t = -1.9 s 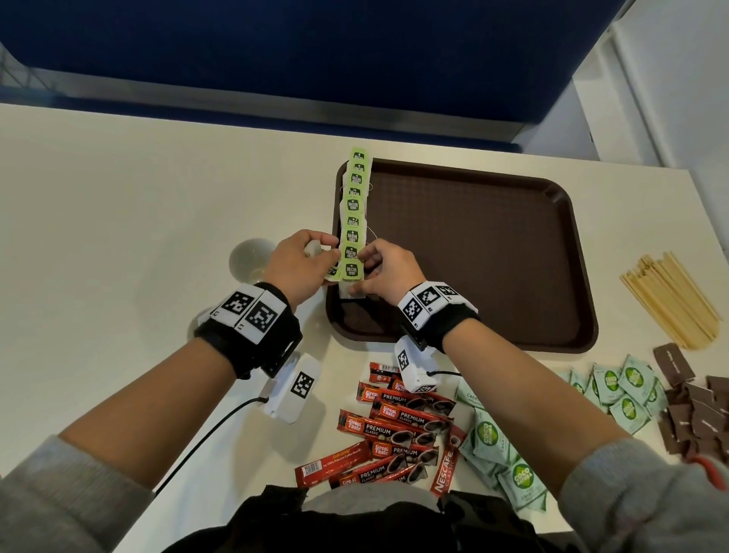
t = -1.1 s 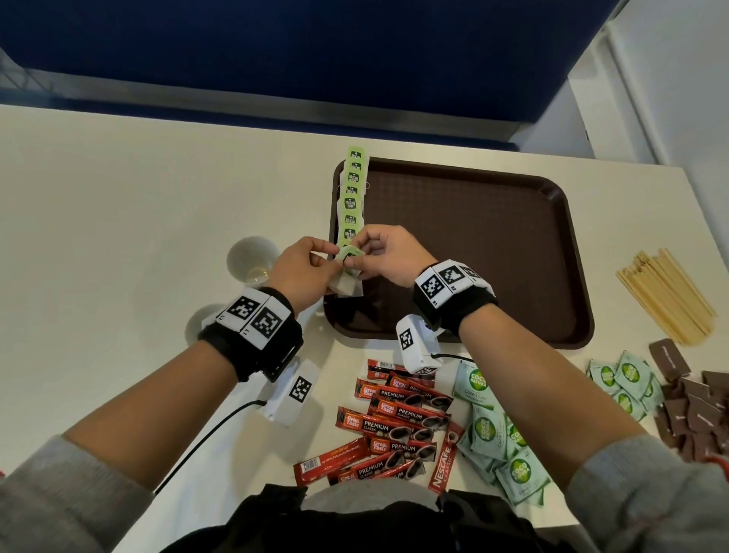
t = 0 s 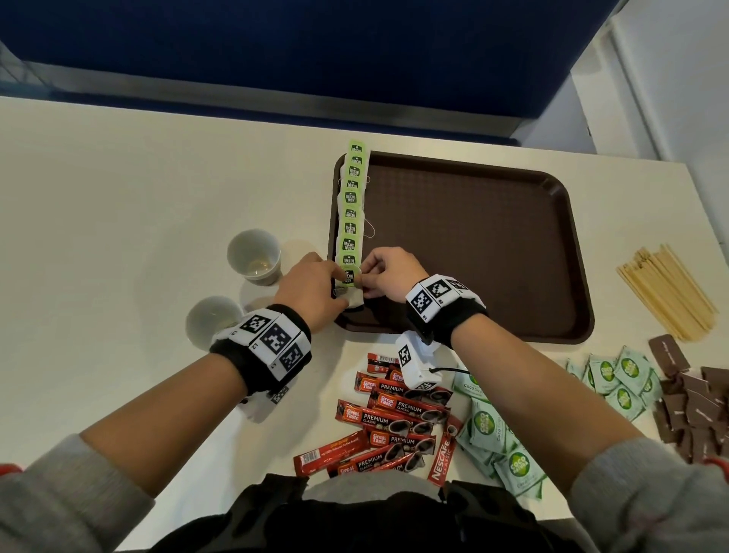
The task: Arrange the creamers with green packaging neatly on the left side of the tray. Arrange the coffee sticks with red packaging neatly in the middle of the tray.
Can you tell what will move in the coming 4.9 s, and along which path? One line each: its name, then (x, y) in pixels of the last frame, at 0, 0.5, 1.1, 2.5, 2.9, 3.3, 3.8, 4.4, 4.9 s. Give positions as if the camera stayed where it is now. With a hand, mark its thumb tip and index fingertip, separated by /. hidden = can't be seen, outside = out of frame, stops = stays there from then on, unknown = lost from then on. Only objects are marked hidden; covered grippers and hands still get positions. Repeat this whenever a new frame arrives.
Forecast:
bunch of red coffee sticks: (394, 400) (394, 400) (394, 400) (388, 358) (370, 312) (355, 283) (364, 255) (362, 237) (359, 215)
red Premium coffee stick: hidden hidden hidden hidden hidden hidden hidden (382, 224) (393, 205)
left hand: (348, 294)/(343, 270) (351, 304)/(348, 285) (370, 384)/(367, 352) (357, 376)/(340, 371) (365, 308)/(357, 326) (368, 255)/(359, 266) (391, 239)/(395, 244) (380, 204)/(380, 218) (377, 188)/(372, 192)
right hand: (356, 280)/(362, 275) (355, 285)/(361, 268) (382, 363)/(384, 336) (393, 382)/(394, 349) (365, 320)/(375, 287) (353, 276)/(359, 244) (366, 254)/(364, 220) (381, 232)/(376, 227) (413, 205)/(388, 182)

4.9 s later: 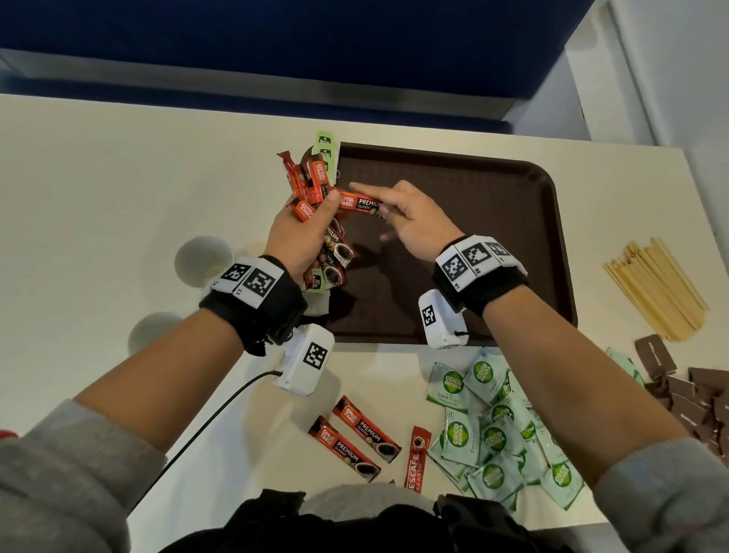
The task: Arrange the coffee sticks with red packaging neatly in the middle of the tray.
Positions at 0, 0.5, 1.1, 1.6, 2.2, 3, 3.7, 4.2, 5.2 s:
bunch of red coffee sticks: (318, 219) (313, 194) (321, 186) (317, 185) (320, 188) (322, 199) (309, 191) stops
red Premium coffee stick: (360, 204) (374, 180) (376, 169) (366, 161) (367, 159) (365, 155) stops
red Premium coffee stick: hidden hidden hidden hidden hidden (356, 173) (355, 197) (374, 184) (363, 175)
left hand: (338, 188)/(335, 192) (331, 175)/(327, 176) (339, 170)/(335, 176) (334, 170)/(330, 173) (335, 168)/(334, 179) (350, 180)/(343, 181) (336, 181)/(326, 177) stops
right hand: (381, 204)/(353, 180) (393, 178)/(394, 171) (388, 175)/(391, 162) (378, 166)/(379, 159) (378, 162)/(376, 155) (348, 156)/(350, 153) (353, 209)/(345, 190) (379, 182)/(372, 172) (369, 179)/(366, 165)

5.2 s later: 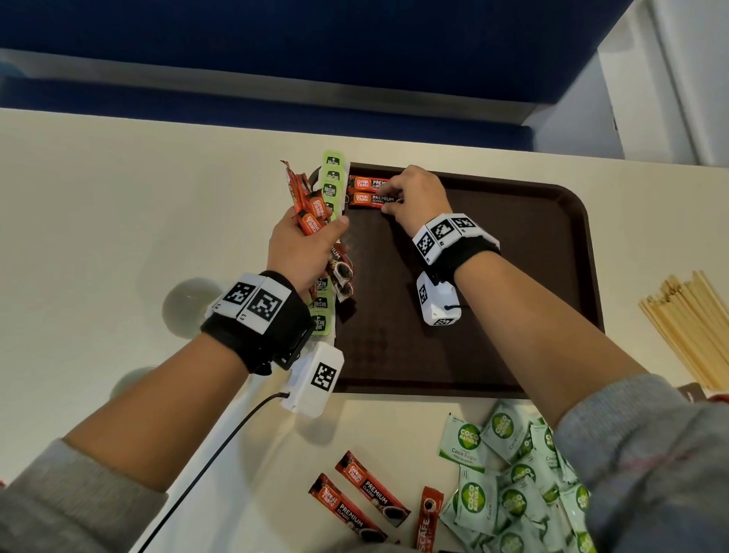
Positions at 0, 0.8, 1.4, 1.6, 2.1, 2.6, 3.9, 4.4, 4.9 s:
bunch of red coffee sticks: (318, 227) (330, 234) (331, 242) (324, 240) (322, 236) (324, 235) (325, 235) (337, 242) (329, 245)
red Premium coffee stick: hidden hidden (366, 235) (381, 249) (378, 249) (380, 228) (371, 216) (376, 218) (381, 221)
left hand: (349, 213)/(336, 208) (349, 213)/(349, 218) (357, 225)/(350, 232) (347, 217)/(346, 223) (340, 219)/(343, 228) (340, 214)/(339, 216) (341, 214)/(338, 215) (358, 227)/(352, 228) (341, 214)/(351, 234)
right hand: (381, 204)/(378, 187) (357, 185)/(363, 195) (354, 200)/(358, 200) (354, 225)/(348, 206) (362, 260)/(357, 236) (383, 227)/(373, 218) (368, 212)/(370, 200) (341, 210)/(347, 198) (380, 208)/(379, 206)

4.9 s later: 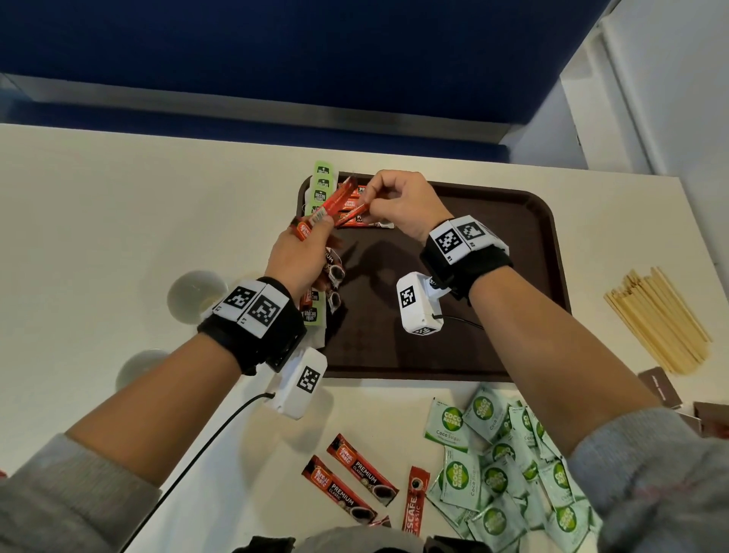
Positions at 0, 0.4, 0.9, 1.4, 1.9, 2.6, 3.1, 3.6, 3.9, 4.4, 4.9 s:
bunch of red coffee sticks: (319, 239) (327, 252) (303, 260) (300, 261) (308, 262) (307, 264) (310, 266) (317, 266) (324, 274) (311, 269) (312, 270)
red Premium coffee stick: (354, 212) (359, 228) (343, 231) (340, 230) (364, 239) (360, 232) stops
red Nescafe coffee stick: (334, 202) (332, 224) (327, 218) (325, 219) (329, 220) (329, 221) (333, 224) (351, 215) (345, 230) (358, 250) (361, 251)
left hand: (329, 212)/(339, 229) (345, 222)/(347, 219) (303, 213)/(305, 208) (300, 217)/(302, 212) (305, 216)/(307, 210) (304, 217)/(306, 211) (312, 224)/(313, 215) (336, 239)/(333, 234) (350, 243)/(346, 246) (331, 235)/(333, 238) (331, 235)/(334, 237)
right hand: (365, 208)/(363, 205) (359, 218)/(363, 197) (342, 233)/(350, 211) (341, 232)/(345, 208) (376, 247)/(374, 225) (368, 236)/(365, 217) (367, 207)/(367, 208) (347, 226)/(349, 192) (343, 225)/(348, 207) (363, 247)/(355, 241) (365, 256)/(363, 243)

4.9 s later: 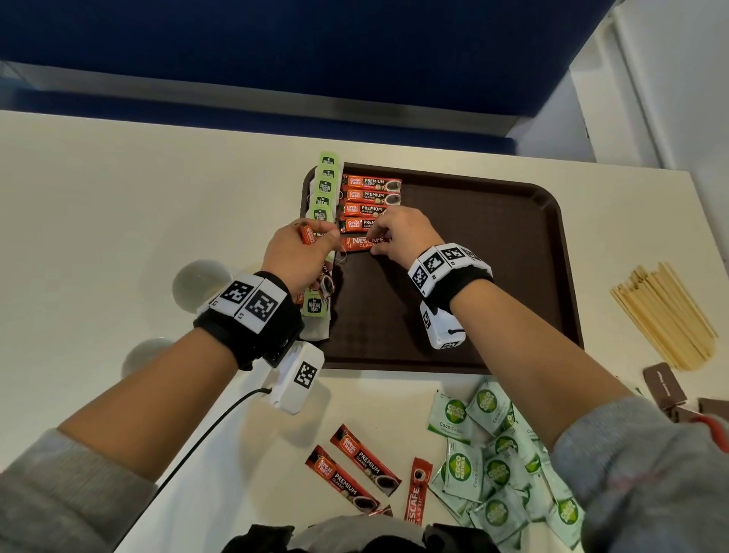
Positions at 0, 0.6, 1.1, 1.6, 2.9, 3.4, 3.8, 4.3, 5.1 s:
bunch of red coffee sticks: (317, 261) (319, 260) (321, 253) (328, 257) (318, 278) (319, 280) (320, 277) (321, 277) hidden
red Premium coffee stick: hidden hidden hidden (330, 242) (366, 260) (364, 254) (360, 254) hidden hidden
red Premium coffee stick: hidden hidden hidden hidden hidden hidden hidden (334, 258) (358, 258)
left hand: (336, 226)/(340, 228) (341, 222)/(332, 239) (339, 205)/(337, 231) (352, 212)/(344, 228) (330, 224)/(319, 227) (331, 224)/(319, 226) (328, 224)/(322, 227) (320, 208)/(321, 231) (324, 241)/(329, 238)
right hand: (370, 248)/(368, 235) (365, 245)/(367, 230) (337, 244)/(342, 249) (342, 260)/(336, 248) (374, 265)/(371, 252) (373, 261)/(370, 247) (358, 252)/(364, 240) (340, 275)/(338, 262) (358, 250)/(354, 258)

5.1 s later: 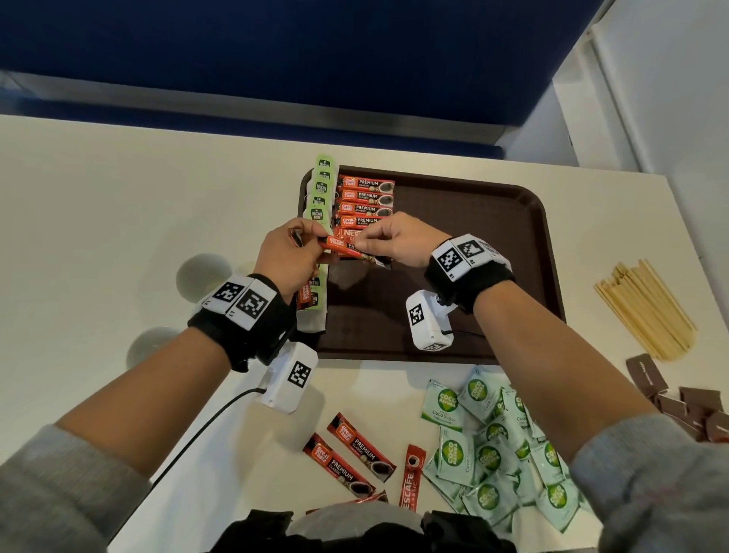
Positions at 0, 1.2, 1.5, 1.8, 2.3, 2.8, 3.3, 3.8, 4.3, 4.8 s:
red Premium coffee stick: (353, 251) (358, 266) stops
red Premium coffee stick: (304, 285) (301, 289) (306, 288) (317, 280) (333, 244) (361, 259) (363, 285) stops
left hand: (321, 237)/(326, 233) (319, 233)/(325, 227) (305, 223)/(322, 222) (301, 209)/(320, 208) (318, 205)/(315, 198) (342, 259)/(346, 250) (347, 279)/(348, 265) (356, 303)/(351, 275) (349, 348)/(351, 331) (353, 522)/(367, 418)
right hand: (353, 244)/(349, 252) (365, 274)/(362, 259) (363, 274)/(359, 258) (343, 245)/(353, 251) (328, 259)/(329, 248) (364, 266)/(361, 248) (373, 289)/(371, 275) (371, 286)/(371, 277) (365, 323)/(367, 311) (387, 493)/(377, 442)

